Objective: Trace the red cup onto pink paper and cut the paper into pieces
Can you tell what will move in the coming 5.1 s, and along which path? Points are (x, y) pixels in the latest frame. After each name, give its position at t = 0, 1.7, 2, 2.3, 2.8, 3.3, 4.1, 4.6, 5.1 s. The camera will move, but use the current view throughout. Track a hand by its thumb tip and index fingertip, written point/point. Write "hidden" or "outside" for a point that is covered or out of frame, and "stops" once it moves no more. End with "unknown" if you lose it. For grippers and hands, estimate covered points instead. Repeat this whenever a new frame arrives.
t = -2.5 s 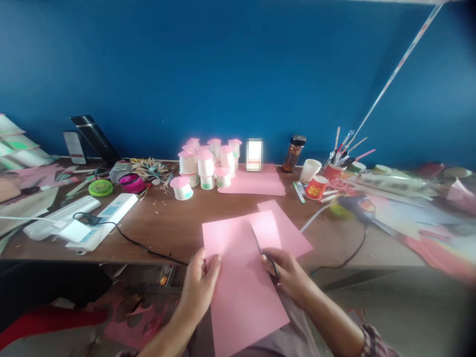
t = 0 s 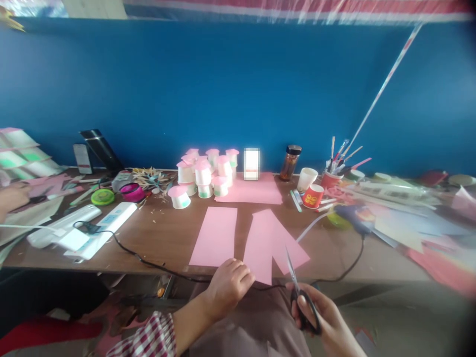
black-handled scissors: (297, 288) (304, 297) (303, 298) (303, 299) (318, 299) (313, 299) (282, 307) (276, 287) (270, 285)
wide pink paper sheet: (215, 236) (200, 231) (195, 229) (199, 224) stops
pink paper strip: (286, 246) (286, 246) (286, 246) (286, 246) (280, 238) (270, 250) (234, 261) (244, 285) (237, 275)
pink paper strip: (260, 247) (214, 230) (206, 231) (204, 228) stops
left hand: (249, 279)/(252, 280) (219, 285)/(225, 258) (198, 269)/(202, 250) (196, 263)/(200, 251) (284, 280)/(285, 261) (248, 273)/(255, 274) (224, 282)/(224, 280) (233, 311)/(234, 308) (228, 292)/(228, 282)
right hand: (297, 294)/(287, 288) (307, 308)/(293, 297) (302, 309)/(291, 299) (303, 308)/(292, 299) (319, 307)/(306, 299) (315, 308)/(303, 299) (283, 315)/(273, 308) (265, 295)/(267, 285) (261, 290)/(265, 283)

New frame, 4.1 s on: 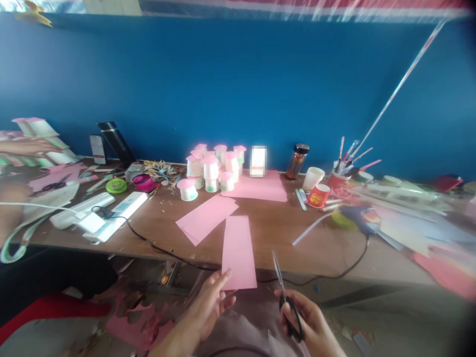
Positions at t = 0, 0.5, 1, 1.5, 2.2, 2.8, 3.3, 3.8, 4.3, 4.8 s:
black-handled scissors: (284, 296) (278, 278) (273, 276) (270, 293) (269, 287) (272, 277) (273, 275) (273, 269) (270, 257) (268, 248)
pink paper strip: (239, 251) (248, 273) (242, 263) (236, 252) (245, 235) (252, 244) (251, 244) (249, 242) (246, 235) (245, 232)
left hand: (229, 270)/(229, 269) (236, 297)/(237, 295) (233, 279)/(233, 271) (232, 274)/(230, 275) (227, 249)/(222, 263) (233, 257)/(230, 265) (233, 256)/(231, 265) (235, 252)/(233, 261) (236, 244)/(235, 251) (237, 241)/(236, 247)
right hand: (285, 301)/(275, 297) (268, 284)/(270, 276) (265, 279)/(268, 274) (264, 303)/(264, 294) (271, 300)/(260, 289) (273, 287)/(262, 278) (273, 285)/(264, 278) (271, 275)/(263, 271) (269, 258)/(262, 262) (266, 250)/(261, 253)

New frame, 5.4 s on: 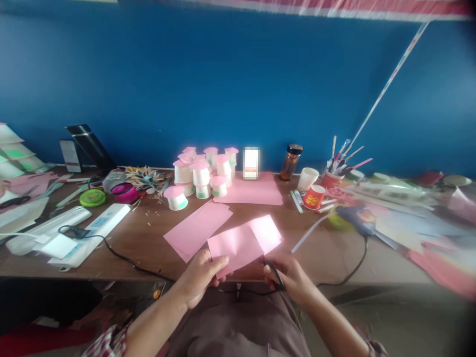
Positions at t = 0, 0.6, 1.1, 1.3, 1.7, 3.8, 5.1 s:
black-handled scissors: (266, 260) (266, 258) (265, 252) (269, 252) (291, 261) (280, 311) hidden
pink paper strip: (238, 247) (238, 251) (237, 250) (232, 249) (233, 252) (238, 233) (238, 233)
left hand: (232, 256)/(231, 262) (233, 258)/(231, 266) (233, 257)/(232, 266) (231, 254)/(231, 257) (227, 255)/(223, 247) (189, 239)/(177, 233) (189, 239)/(175, 226)
right hand: (264, 265)/(260, 269) (265, 263)/(267, 278) (264, 255)/(262, 262) (265, 253)/(261, 252) (290, 271)/(280, 260) (279, 328)/(269, 312) unknown

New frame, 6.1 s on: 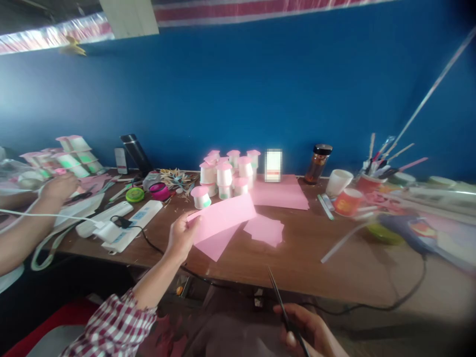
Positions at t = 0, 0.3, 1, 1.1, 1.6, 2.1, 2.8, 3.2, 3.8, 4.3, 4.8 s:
black-handled scissors: (285, 313) (275, 300) (274, 281) (274, 282) (275, 282) (276, 281) (279, 273) (278, 266) stops
pink paper strip: (222, 216) (244, 218) (255, 250) (255, 250) (254, 250) (253, 248) (254, 248) (252, 245) (251, 247) stops
left hand: (202, 216)/(200, 211) (221, 217)/(218, 210) (239, 245)/(238, 239) (238, 247)/(237, 240) (239, 249)/(237, 241) (239, 250)/(239, 241) (245, 249)/(246, 239) (247, 244)/(247, 234) (243, 244)/(241, 234) (246, 249)/(248, 241) (243, 248)/(240, 244)
right hand: (286, 334)/(275, 313) (274, 310)/(264, 295) (273, 287)/(265, 282) (274, 288)/(265, 283) (274, 286)/(267, 286) (272, 286)/(267, 287) (275, 275)/(271, 281) (273, 270)/(269, 273) (278, 269)/(273, 279) (276, 271)/(274, 280) (275, 271)/(271, 277)

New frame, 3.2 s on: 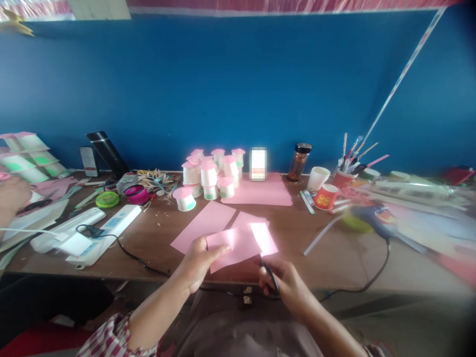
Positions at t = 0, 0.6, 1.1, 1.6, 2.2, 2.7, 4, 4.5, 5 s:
black-handled scissors: (264, 264) (265, 262) (265, 264) (264, 265) (265, 263) (273, 256) (268, 307) (269, 311) (264, 321)
wide pink paper sheet: (202, 224) (202, 224) (202, 224) (202, 224) (202, 224) (202, 224) (192, 247) (203, 253) (203, 267)
pink paper strip: (237, 245) (236, 248) (235, 250) (234, 250) (235, 249) (242, 236) (268, 247) stops
left hand: (233, 244)/(232, 234) (229, 245)/(227, 234) (232, 250)/(234, 241) (228, 249)/(226, 245) (231, 248)/(230, 243) (243, 234)/(236, 224) (177, 264)/(168, 246) (189, 283)/(180, 279) (190, 293)/(185, 290)
right hand: (259, 268)/(255, 271) (264, 267)/(259, 276) (262, 269)/(260, 278) (260, 269)/(257, 275) (260, 269)/(258, 274) (270, 258)/(265, 259) (264, 320)/(254, 311) (262, 321)/(255, 312) (259, 333)/(253, 322)

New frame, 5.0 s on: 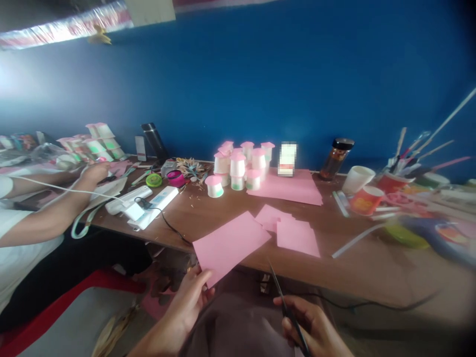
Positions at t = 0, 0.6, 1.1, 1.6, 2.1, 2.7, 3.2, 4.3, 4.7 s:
black-handled scissors: (285, 305) (279, 317) (283, 305) (284, 297) (285, 296) (290, 292) (289, 293) (307, 297) (314, 311)
wide pink paper sheet: (231, 246) (231, 246) (252, 245) (258, 250) (253, 252) (260, 261) (261, 259) (254, 253) (248, 243)
left hand: (218, 266)/(213, 263) (221, 264)/(217, 269) (235, 265)/(230, 274) (241, 266)/(235, 278) (242, 266)/(236, 279) (248, 277)/(243, 282) (250, 274)/(244, 278) (245, 265)/(243, 266) (245, 255)/(239, 257)
right hand: (281, 314)/(273, 305) (278, 341)/(268, 321) (282, 316)/(268, 302) (281, 306)/(272, 297) (284, 304)/(272, 296) (290, 298)/(274, 299) (286, 301)/(273, 295) (310, 305)/(292, 300) (326, 332)/(305, 319)

